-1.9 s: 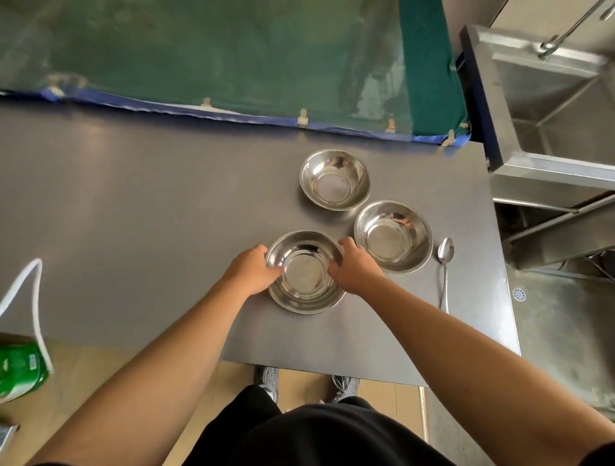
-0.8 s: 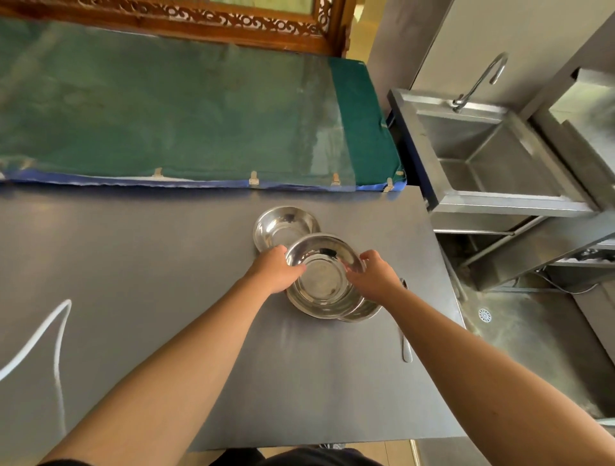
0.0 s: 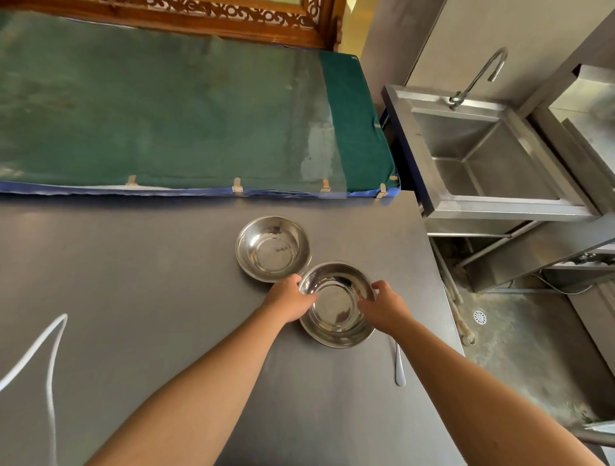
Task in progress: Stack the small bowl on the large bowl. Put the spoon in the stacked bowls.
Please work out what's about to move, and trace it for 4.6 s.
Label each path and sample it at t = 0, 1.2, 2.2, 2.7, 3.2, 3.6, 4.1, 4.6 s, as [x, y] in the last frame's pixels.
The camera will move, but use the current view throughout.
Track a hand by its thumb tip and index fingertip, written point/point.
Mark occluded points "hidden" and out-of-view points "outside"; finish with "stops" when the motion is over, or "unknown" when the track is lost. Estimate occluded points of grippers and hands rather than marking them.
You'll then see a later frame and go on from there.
stainless steel bowl: [335, 305] [335, 301] [277, 247] [273, 248] [274, 249] [301, 267] [336, 307] [341, 315]
left hand: [319, 294]/[301, 280] [318, 291]/[307, 285] [256, 240]/[251, 240] [251, 243]/[244, 239] [252, 245]/[250, 241] [278, 261]/[275, 254] [315, 299]/[309, 286] [315, 311]/[311, 300]
right hand: [360, 300]/[372, 288] [354, 292]/[373, 290] [297, 239]/[317, 232] [297, 248]/[311, 237] [298, 250]/[313, 241] [326, 269]/[337, 264] [368, 309]/[378, 301] [396, 330]/[405, 321]

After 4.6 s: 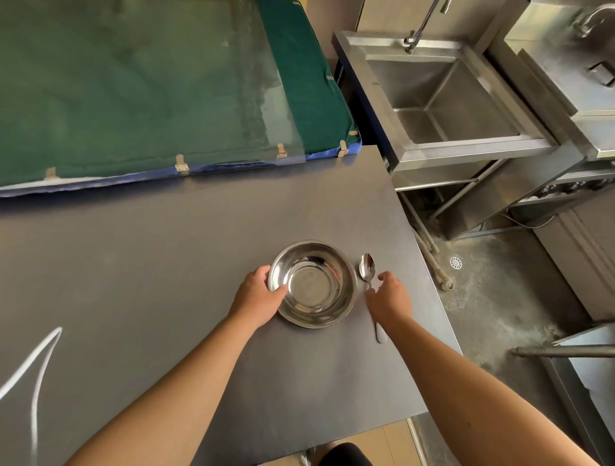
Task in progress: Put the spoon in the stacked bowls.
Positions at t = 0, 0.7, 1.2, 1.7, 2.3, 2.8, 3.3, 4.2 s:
stainless steel bowl: [312, 284] [314, 284] [313, 285] [312, 286] [312, 283] [314, 284] [313, 286] [502, 358]
metal spoon: [371, 290] [371, 293] [374, 286] [330, 283] [317, 293] [324, 299] [323, 300] [505, 384]
left hand: [284, 285]/[279, 275] [289, 300]/[274, 269] [292, 301]/[277, 270] [290, 301]/[272, 271] [286, 300]/[267, 272] [289, 291]/[274, 267] [292, 285]/[275, 272] [488, 336]/[470, 318]
right hand: [371, 290]/[380, 279] [376, 299]/[375, 298] [376, 292]/[380, 291] [344, 294]/[343, 291] [319, 298]/[328, 297] [349, 278]/[357, 269] [340, 291]/[348, 287] [543, 385]/[539, 387]

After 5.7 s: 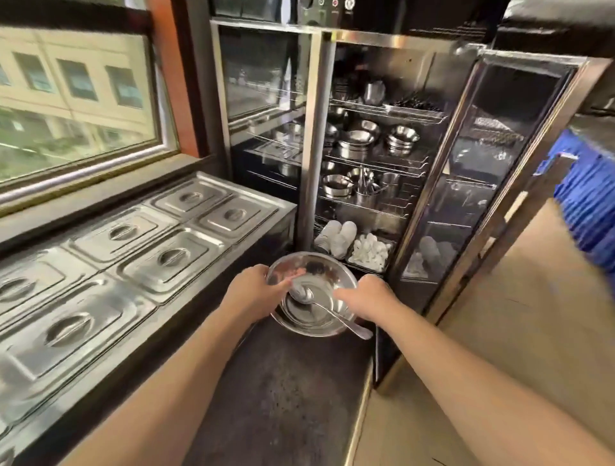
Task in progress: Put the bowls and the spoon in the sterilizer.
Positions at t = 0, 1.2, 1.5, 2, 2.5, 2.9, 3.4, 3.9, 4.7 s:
stainless steel bowl: [311, 294] [386, 162] [383, 148] [394, 149] [396, 154] stops
metal spoon: [330, 311] [392, 177] [391, 163] [401, 162] [406, 168] [409, 170] [405, 168] [407, 168] [390, 165]
left hand: [295, 276]/[278, 287] [385, 149]/[368, 163] [383, 136]/[369, 148] [388, 144]/[382, 148] [393, 152]/[390, 154] [395, 156]/[389, 155] [394, 160]/[389, 154] [374, 170]/[372, 159] [366, 177]/[367, 162]
right hand: [334, 290]/[349, 298] [397, 166]/[404, 171] [395, 151]/[402, 159] [405, 153]/[410, 159] [408, 155]/[414, 162] [411, 159]/[417, 163] [406, 162]/[411, 160] [410, 164]/[408, 164] [395, 163]/[392, 162]

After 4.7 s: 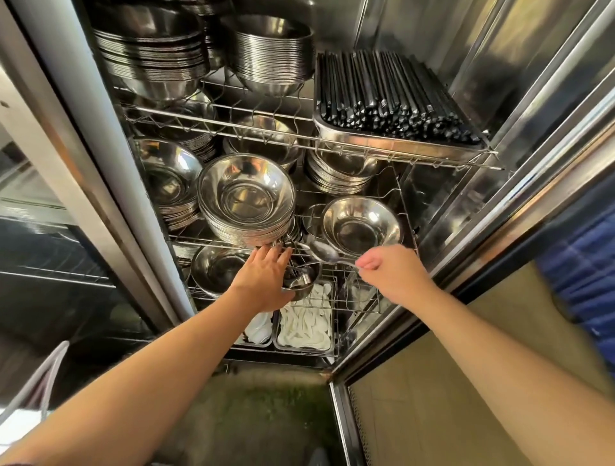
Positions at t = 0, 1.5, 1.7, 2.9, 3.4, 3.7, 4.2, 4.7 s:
metal spoon: [346, 261] hidden [308, 278] hidden hidden hidden hidden hidden
left hand: [297, 291]/[289, 243] [292, 282]/[289, 241] [292, 283]/[289, 241] [362, 249]/[340, 208] [358, 249]/[333, 213] [353, 249]/[326, 214] [348, 247]/[315, 209] [343, 248]/[315, 212]

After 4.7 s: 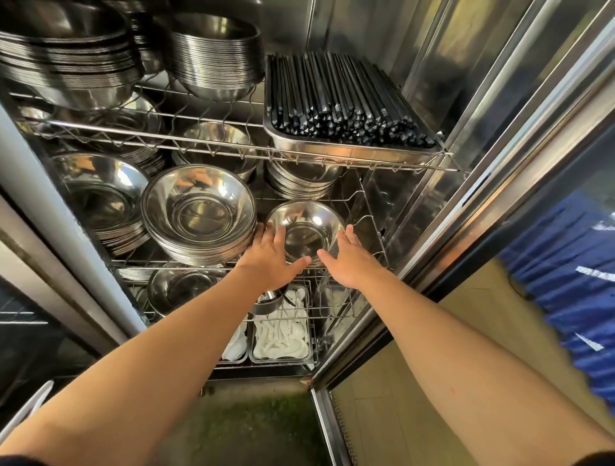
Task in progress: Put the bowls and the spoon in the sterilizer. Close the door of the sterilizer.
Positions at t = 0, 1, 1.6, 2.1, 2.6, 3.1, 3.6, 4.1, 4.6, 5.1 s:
glass sterilizer door with metal frame: [519, 317] [519, 317] [519, 317] [545, 406] [526, 422] [392, 395] [318, 304] [327, 244] [331, 221] [330, 210]
left hand: [309, 258]/[278, 222] [536, 394]/[511, 297] unknown
right hand: [320, 251]/[343, 227] [584, 420]/[589, 360] unknown

